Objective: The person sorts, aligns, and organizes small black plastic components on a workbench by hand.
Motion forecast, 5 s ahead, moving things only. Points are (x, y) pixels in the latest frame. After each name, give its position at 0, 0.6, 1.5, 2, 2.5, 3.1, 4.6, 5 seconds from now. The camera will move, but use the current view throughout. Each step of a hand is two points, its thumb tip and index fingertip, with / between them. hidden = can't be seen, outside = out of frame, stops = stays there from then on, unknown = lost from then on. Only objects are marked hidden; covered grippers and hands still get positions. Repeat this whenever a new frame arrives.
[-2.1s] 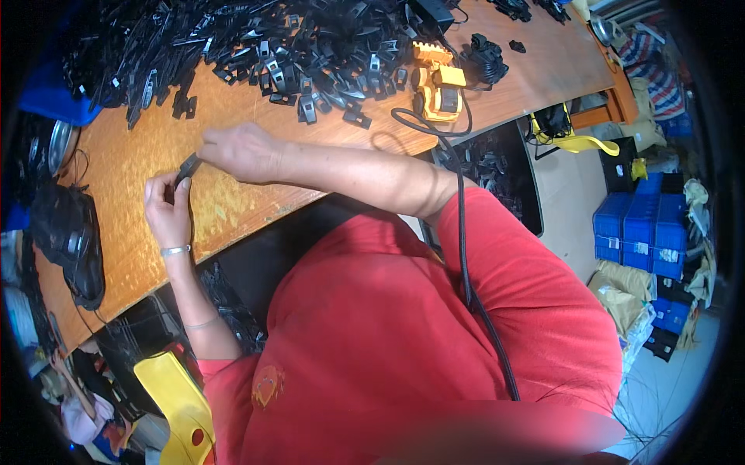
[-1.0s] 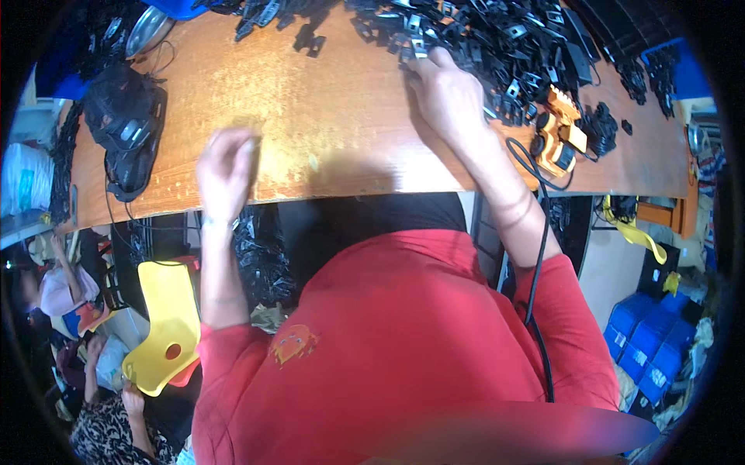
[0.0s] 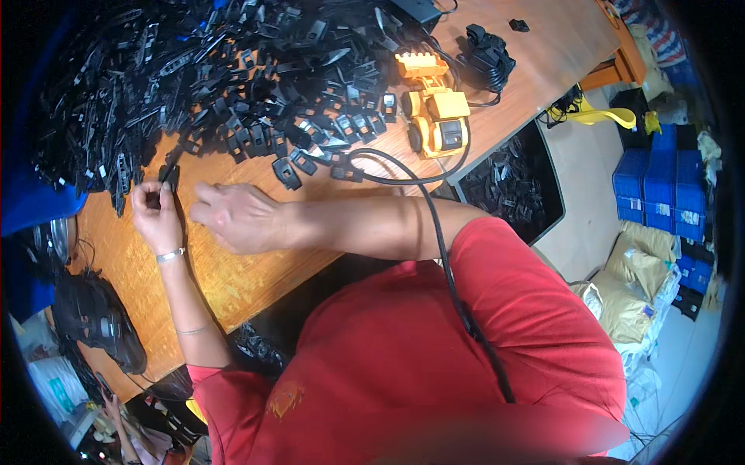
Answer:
black plastic clip: (166, 174) (180, 160) (181, 228) hidden hidden hidden hidden hidden
left hand: (164, 186)/(160, 189) (174, 171)/(168, 169) (165, 205)/(159, 201) (389, 49)/(402, 28) (343, 63)/(345, 51) (373, 18)/outside (351, 53)/(355, 43) (387, 54)/(397, 40)
right hand: (216, 228)/(206, 220) (210, 235)/(201, 226) (214, 238)/(207, 234) (215, 242)/(209, 238) (215, 242)/(210, 238) (218, 245)/(208, 238) (215, 242)/(204, 234) (239, 240)/(227, 232)

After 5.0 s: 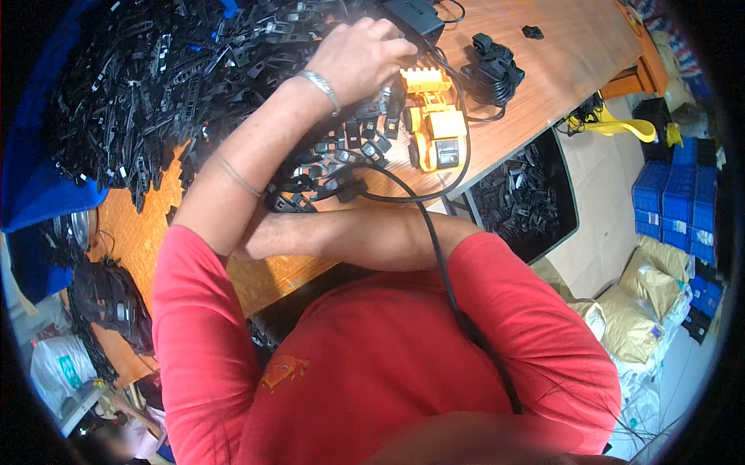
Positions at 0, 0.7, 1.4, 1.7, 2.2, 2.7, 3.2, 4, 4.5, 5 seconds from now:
black plastic clip: hidden hidden hidden hidden hidden (197, 228) (215, 234) (217, 244) (213, 308) hidden
small black plastic cap: hidden hidden hidden hidden hidden hidden (232, 207) (224, 230) hidden hidden
left hand: (393, 65)/(403, 51) (393, 84)/(415, 60) (348, 86)/(357, 78) (359, 91)/(373, 76) (337, 101)/(334, 86) (177, 230)/(170, 223) (219, 242)/(207, 233) (222, 248)/(211, 246) (210, 320)/(204, 313) (149, 202)/(136, 196)
right hand: (250, 240)/(239, 231) (262, 238)/(251, 230) (222, 244)/(214, 235) (226, 238)/(217, 228) (219, 233)/(203, 220) (226, 209)/(223, 201) (237, 212)/(231, 204) (230, 234)/(224, 225) (212, 272)/(208, 260) (196, 222)/(193, 218)

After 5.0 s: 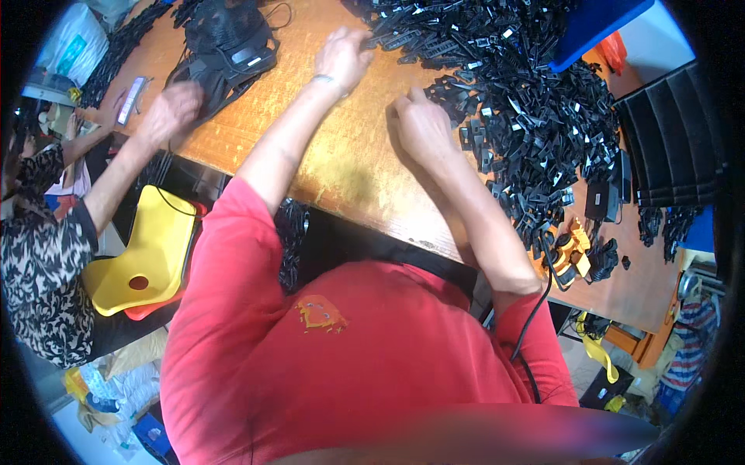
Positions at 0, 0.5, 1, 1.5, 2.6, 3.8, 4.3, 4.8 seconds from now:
black plastic clip: hidden (380, 91) (377, 136) (375, 138) (392, 135) (384, 152) hidden hidden
black plastic clip: hidden (357, 60) (357, 60) (357, 60) (357, 60) (357, 60) (357, 60) (369, 79)
small black plastic cap: hidden (410, 158) (401, 135) hidden (436, 169) hidden hidden hidden
left hand: (371, 54)/(368, 37) (376, 98)/(375, 85) (369, 142)/(370, 126) (371, 143)/(367, 132) (383, 139)/(390, 127) (367, 155)/(362, 145) (326, 106)/(324, 91) (364, 80)/(360, 79)
right hand: (400, 120)/(399, 114) (410, 164)/(416, 156) (401, 145)/(403, 131) (387, 142)/(386, 136) (438, 120)/(442, 111) (405, 160)/(408, 150) (435, 188)/(434, 174) (444, 184)/(441, 170)

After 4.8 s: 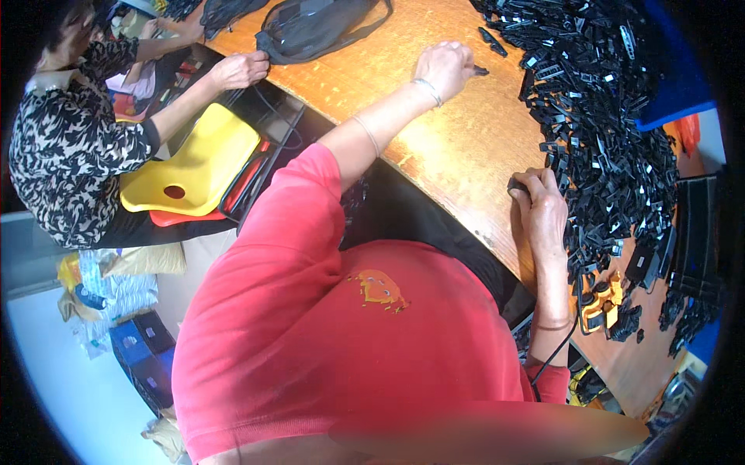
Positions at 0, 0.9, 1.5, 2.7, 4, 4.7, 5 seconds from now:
black plastic clip: (475, 71) (475, 109) stops
left hand: (471, 70)/(467, 68) (295, 8)/outside (258, 22)/(264, 7) (276, 14)/(277, 6) (262, 29)/(263, 25) (262, 35)/(259, 36) (286, 55)/(282, 44)

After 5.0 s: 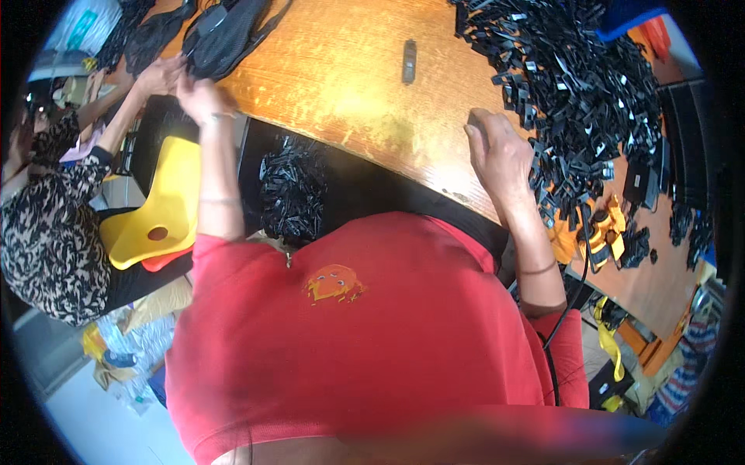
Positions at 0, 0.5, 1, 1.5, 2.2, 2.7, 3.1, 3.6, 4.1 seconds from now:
black plastic clip: (409, 62) (418, 74) (420, 85) (422, 84) (439, 96) (430, 86) (430, 99) (420, 99) (422, 110)
small black plastic cap: (474, 120) (475, 115) (443, 89) hidden hidden hidden hidden hidden hidden
left hand: (209, 72)/(201, 63) (403, 72)/(414, 61) (410, 90)/(411, 75) (413, 89)/(410, 79) (423, 99)/(419, 86) (427, 93)/(421, 82) (409, 111)/(408, 94) (394, 102)/(397, 90) (472, 31)/(466, 17)
right hand: (471, 127)/(478, 114) (473, 122)/(476, 111) (441, 98)/(446, 85) (430, 93)/(439, 84) (457, 103)/(463, 93) (441, 94)/(445, 82) (445, 105)/(450, 91) (455, 111)/(463, 100) (504, 81)/(506, 69)

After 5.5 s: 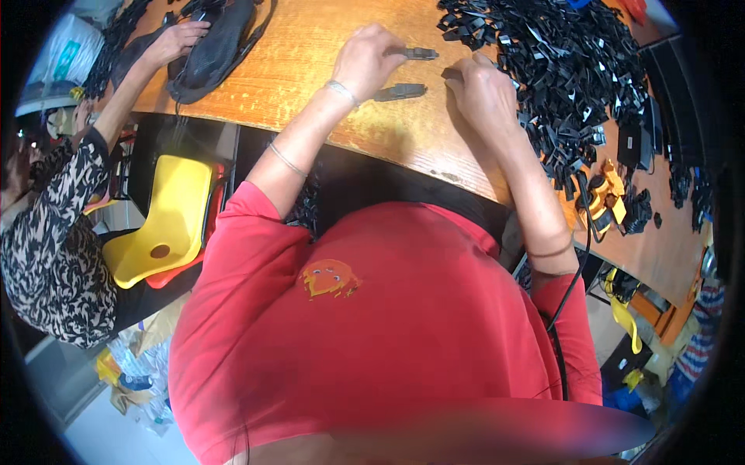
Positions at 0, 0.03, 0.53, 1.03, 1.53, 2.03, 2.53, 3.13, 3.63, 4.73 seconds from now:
black plastic clip: (416, 53) (417, 54) (413, 56) (421, 66) (408, 57) (408, 85) stops
black plastic clip: hidden hidden hidden hidden hidden hidden hidden outside (423, 43) (403, 73)
small black plastic cap: hidden hidden hidden hidden hidden hidden (475, 58) (455, 72) (440, 42) hidden
left hand: (401, 58)/(400, 47) (402, 58)/(400, 48) (405, 52)/(419, 39) (409, 67)/(404, 57) (398, 61)/(393, 52) (398, 75)/(407, 62) (449, 59)/(454, 45) outside (408, 43)/(407, 32) outside
right hand: (451, 79)/(460, 74) (452, 77)/(461, 73) (443, 78)/(455, 71) (438, 78)/(443, 68) (431, 61)/(433, 55) (462, 76)/(465, 66) (481, 62)/(488, 54) (459, 83)/(464, 72) (439, 50)/(440, 36) (444, 24)/(444, 23)

